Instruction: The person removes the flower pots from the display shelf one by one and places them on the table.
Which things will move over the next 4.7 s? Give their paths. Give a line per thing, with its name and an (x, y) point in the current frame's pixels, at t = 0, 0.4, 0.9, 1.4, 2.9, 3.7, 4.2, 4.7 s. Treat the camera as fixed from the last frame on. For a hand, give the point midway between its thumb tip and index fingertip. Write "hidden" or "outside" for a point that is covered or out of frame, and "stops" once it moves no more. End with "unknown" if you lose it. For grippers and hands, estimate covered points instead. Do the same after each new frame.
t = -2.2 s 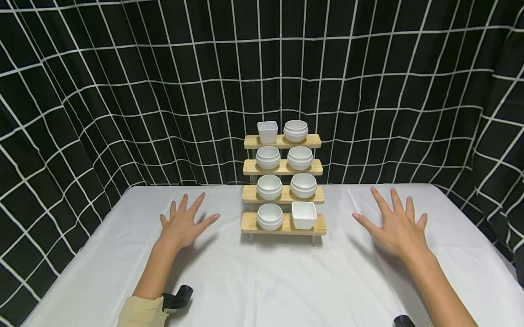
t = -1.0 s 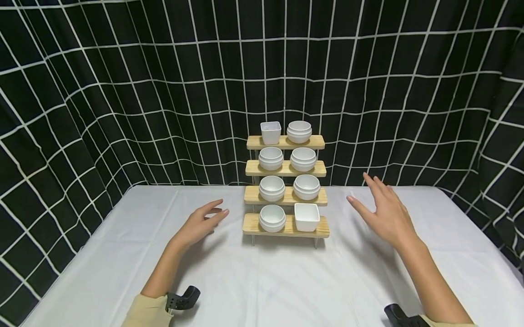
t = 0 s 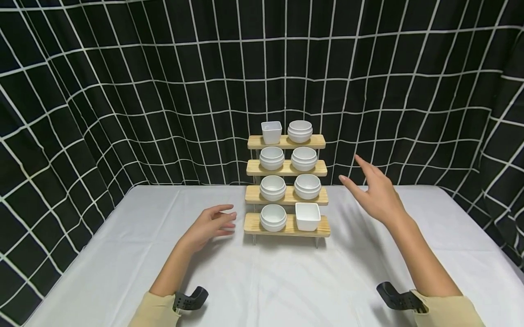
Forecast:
left hand: (248, 207) (248, 207) (249, 209) (251, 211) (257, 214) stops
right hand: (352, 165) (347, 158) (341, 151) (332, 138) (308, 124) (297, 120) (291, 118) (285, 122)

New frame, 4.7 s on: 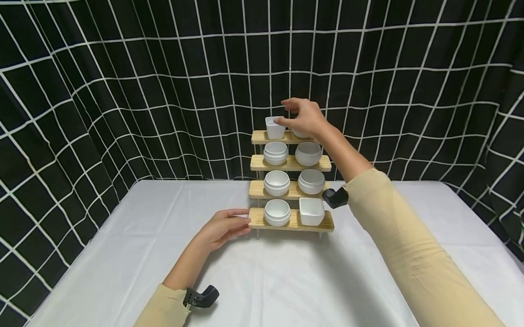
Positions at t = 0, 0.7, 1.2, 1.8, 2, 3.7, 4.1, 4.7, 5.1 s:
small white square flower pot: (275, 127) (275, 127) (275, 127) (275, 127) (275, 126) (282, 121) (282, 126) (286, 133) (289, 136)
right hand: (289, 117) (284, 123) (283, 125) (285, 126) (285, 125) (291, 122) (290, 127) (294, 135) (297, 137)

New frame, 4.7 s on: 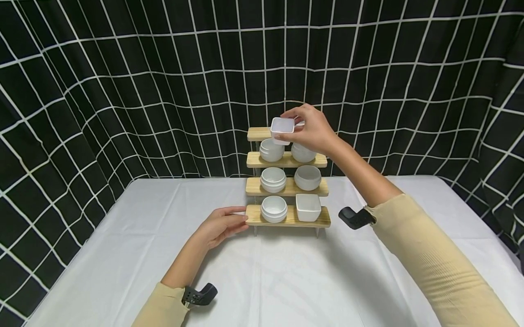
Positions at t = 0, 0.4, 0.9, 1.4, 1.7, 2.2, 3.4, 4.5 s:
small white square flower pot: (282, 130) (285, 132) (287, 138) (291, 140) (292, 144) (290, 152) (288, 179) (283, 206)
right hand: (290, 131) (292, 133) (295, 138) (298, 140) (298, 143) (297, 151) (297, 176) (292, 200)

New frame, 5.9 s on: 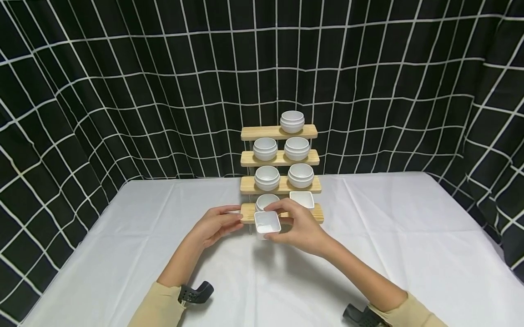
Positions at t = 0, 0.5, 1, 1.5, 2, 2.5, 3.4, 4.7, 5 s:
small white square flower pot: (267, 224) (262, 233) (259, 241) (259, 245) (258, 247) stops
right hand: (277, 218) (272, 226) (270, 233) (270, 236) (269, 238) (269, 239) (268, 240) (271, 232) (272, 231)

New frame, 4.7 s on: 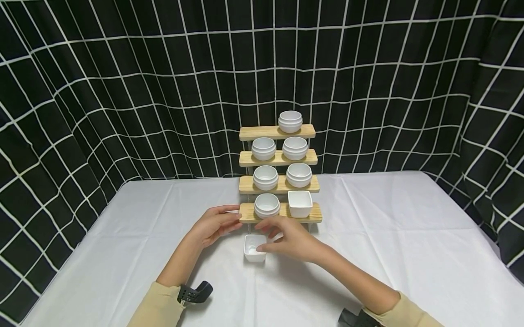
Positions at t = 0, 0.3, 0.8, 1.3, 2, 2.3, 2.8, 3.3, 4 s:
right hand: (269, 232) (271, 231) (277, 224) (286, 212) (298, 195) (302, 188) (307, 181) (310, 175) (310, 163)

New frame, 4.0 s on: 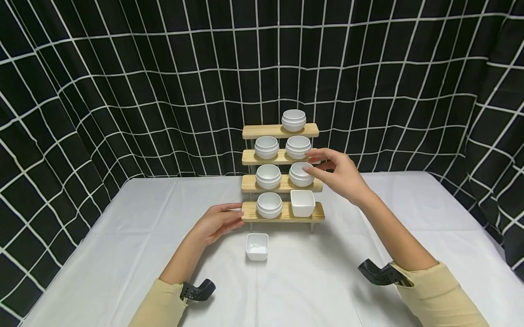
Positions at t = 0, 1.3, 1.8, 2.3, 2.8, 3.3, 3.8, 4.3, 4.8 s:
right hand: (314, 162) (313, 143) (315, 137) (316, 131) (314, 127) (311, 124) (310, 122) (312, 120) (307, 119)

